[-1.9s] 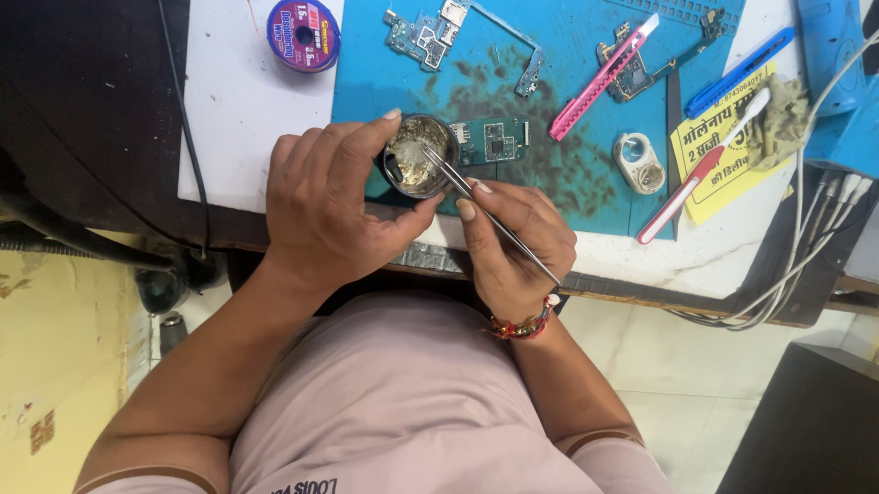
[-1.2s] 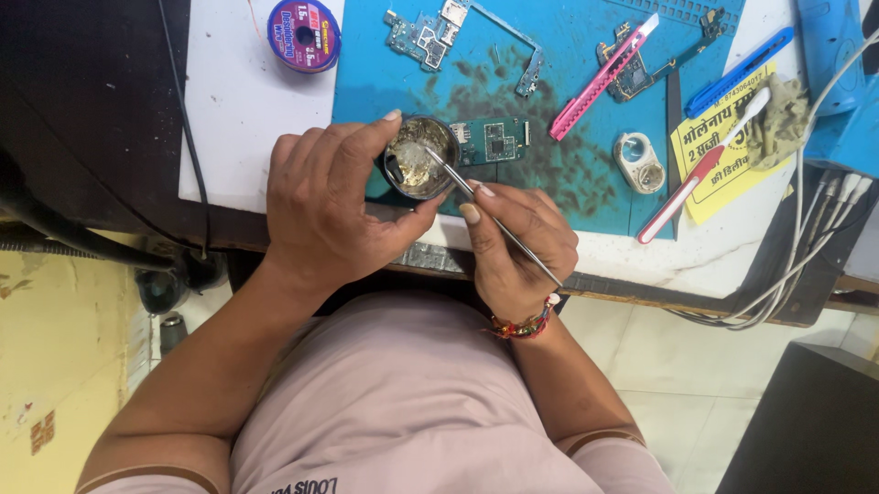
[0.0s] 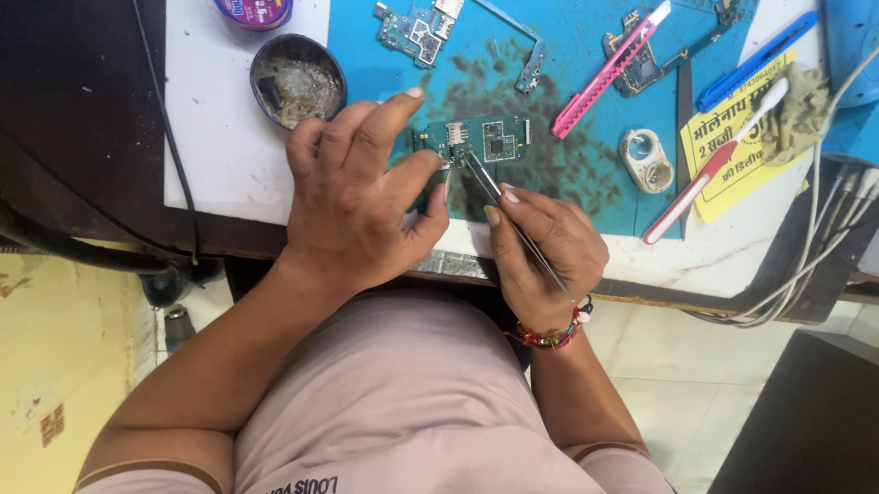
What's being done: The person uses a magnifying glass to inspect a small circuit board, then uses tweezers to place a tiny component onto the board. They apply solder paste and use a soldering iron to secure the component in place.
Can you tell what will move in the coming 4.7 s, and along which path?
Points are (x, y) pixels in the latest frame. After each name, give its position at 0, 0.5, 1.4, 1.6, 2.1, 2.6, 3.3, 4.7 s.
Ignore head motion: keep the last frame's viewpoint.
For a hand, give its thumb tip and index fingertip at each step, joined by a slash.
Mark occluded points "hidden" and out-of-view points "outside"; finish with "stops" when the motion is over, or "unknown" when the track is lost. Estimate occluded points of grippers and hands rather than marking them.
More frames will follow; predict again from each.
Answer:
metal tweezers: (515, 220) (515, 219) (515, 222) (514, 222) (512, 221) (516, 220) (514, 219) (533, 213)
left hand: (432, 191)/(421, 172) (432, 189)/(420, 169) (432, 188)/(421, 168) (433, 188)/(422, 168) (432, 188)/(421, 168) (432, 188)/(421, 168) (431, 190)/(422, 167) (441, 190)/(438, 148)
right hand: (495, 209)/(506, 196) (496, 209)/(510, 195) (493, 211)/(510, 197) (494, 211)/(507, 197) (494, 212)/(509, 197) (501, 210)/(516, 198) (498, 211)/(512, 196) (517, 209)/(534, 194)

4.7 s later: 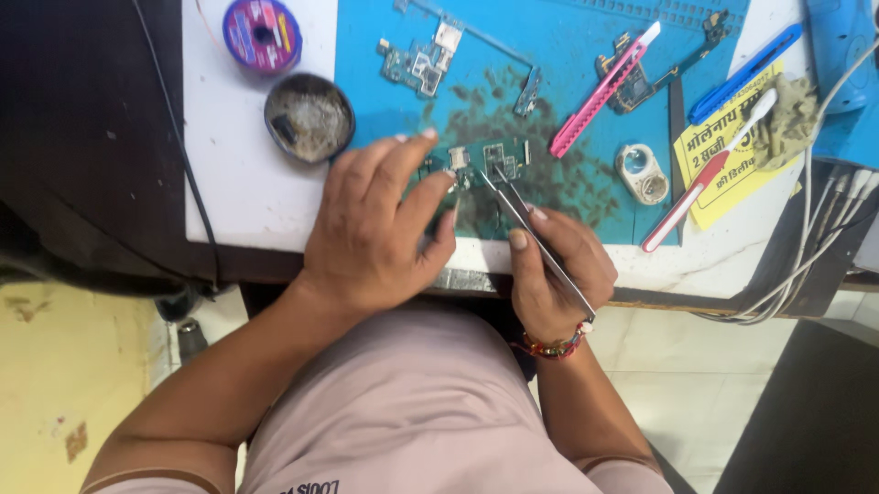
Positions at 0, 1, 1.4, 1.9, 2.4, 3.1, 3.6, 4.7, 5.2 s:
metal tweezers: (537, 243) (534, 177) (541, 195) (586, 174) (639, 151) stops
small green rectangular circuit board: (478, 161) (501, 134) (494, 160) (492, 164) (492, 164) (492, 164) (492, 164) (492, 164) (483, 146)
dark grey corded soldering iron: hidden hidden hidden hidden hidden outside (556, 229) (593, 264) (593, 249)
left hand: (447, 214)/(444, 174) (470, 199)/(466, 162) (462, 225)/(452, 184) outside outside outside (546, 344)/(590, 309) (444, 224)/(450, 161) (486, 211)/(470, 151)
right hand: (521, 228)/(538, 214) (504, 215)/(518, 171) (495, 228)/(529, 180) (545, 188)/(614, 140) (504, 229)/(546, 189) (474, 265)/(507, 246) (531, 191)/(562, 179) (573, 228)/(580, 191) (572, 209)/(590, 189)

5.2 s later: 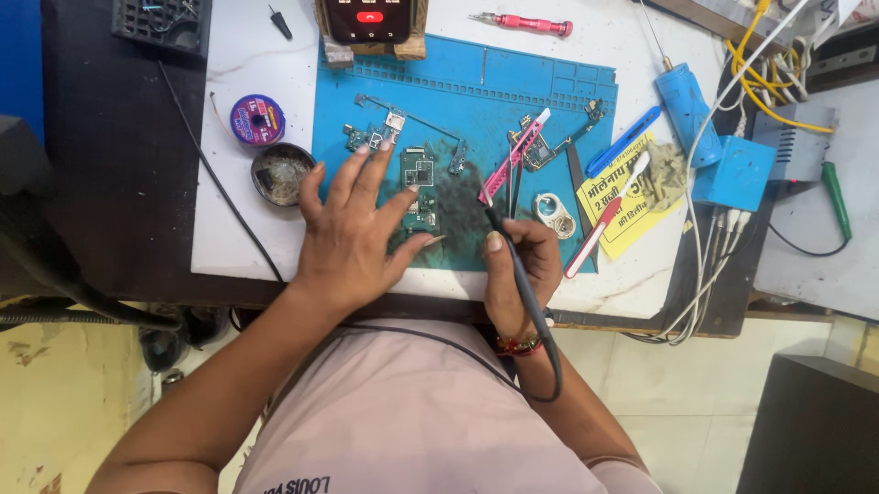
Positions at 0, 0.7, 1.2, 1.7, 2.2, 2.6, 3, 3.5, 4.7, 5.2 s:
dark grey corded soldering iron: (518, 268) (503, 263) (495, 272) stops
left hand: (426, 242)/(409, 195) (415, 237)/(408, 210) stops
right hand: (497, 236)/(510, 219) (478, 232)/(489, 228) (459, 244)/(473, 241) stops

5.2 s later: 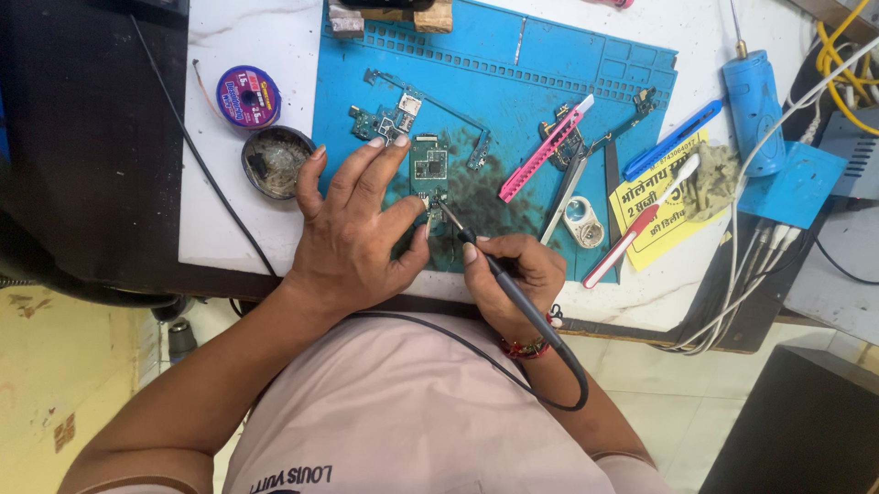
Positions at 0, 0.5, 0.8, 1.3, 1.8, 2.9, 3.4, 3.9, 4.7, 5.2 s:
dark grey corded soldering iron: (510, 284) (508, 284) (508, 285) (508, 284) (510, 284) (512, 285) (512, 285) (512, 284) (510, 284) (509, 265)
left hand: (425, 230)/(416, 209) (426, 229)/(417, 207) (426, 229)/(417, 207) (428, 228)/(417, 207) (429, 228)/(417, 207) (428, 228)/(417, 207) (429, 227)/(418, 206) (429, 228)/(417, 207) (429, 228)/(417, 207) (468, 354)/(488, 340)
right hand: (471, 247)/(485, 248) (471, 245)/(485, 246) (471, 245)/(484, 246) (470, 245)/(483, 246) (474, 243)/(488, 244) (473, 245)/(485, 246) (472, 244)/(485, 244) (474, 245)/(489, 245) (473, 245)/(487, 246) (456, 231)/(490, 193)

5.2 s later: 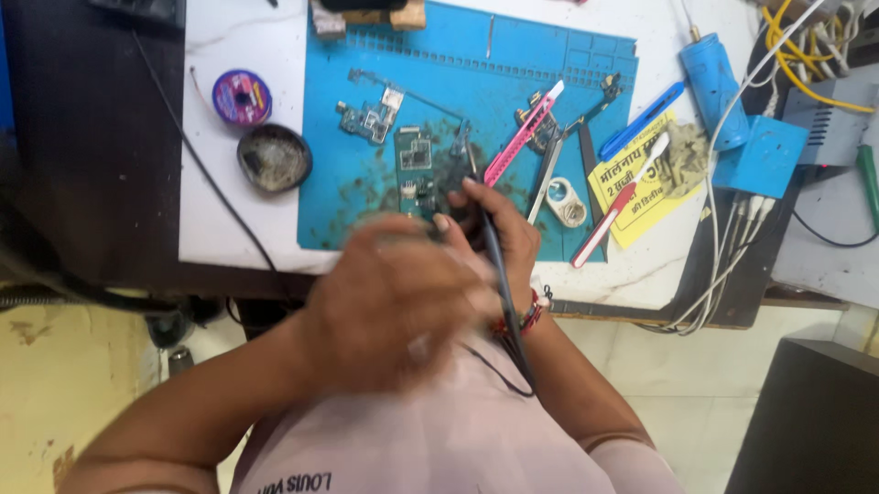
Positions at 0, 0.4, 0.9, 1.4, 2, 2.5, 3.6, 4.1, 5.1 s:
small green rectangular circuit board: (415, 170) (414, 183) (403, 179) (428, 192) (402, 206) (414, 198) stops
dark grey corded soldering iron: (493, 247) (449, 233) (457, 232) (485, 214) (449, 252) (495, 251) (478, 263) stops
blue circuit board with long thin arm: (375, 115) (375, 115) (375, 115) (355, 130) (298, 107) stops
left hand: (455, 324)/(471, 305) outside outside (407, 223)/(413, 155) (408, 235)/(389, 182) (418, 253)/(401, 211) stops
right hand: (441, 218)/(470, 180) (397, 236)/(442, 181) (453, 220)/(434, 184) (461, 183)/(478, 154) (425, 219)/(430, 194) (468, 213)/(477, 194) (444, 233)/(456, 229) stops

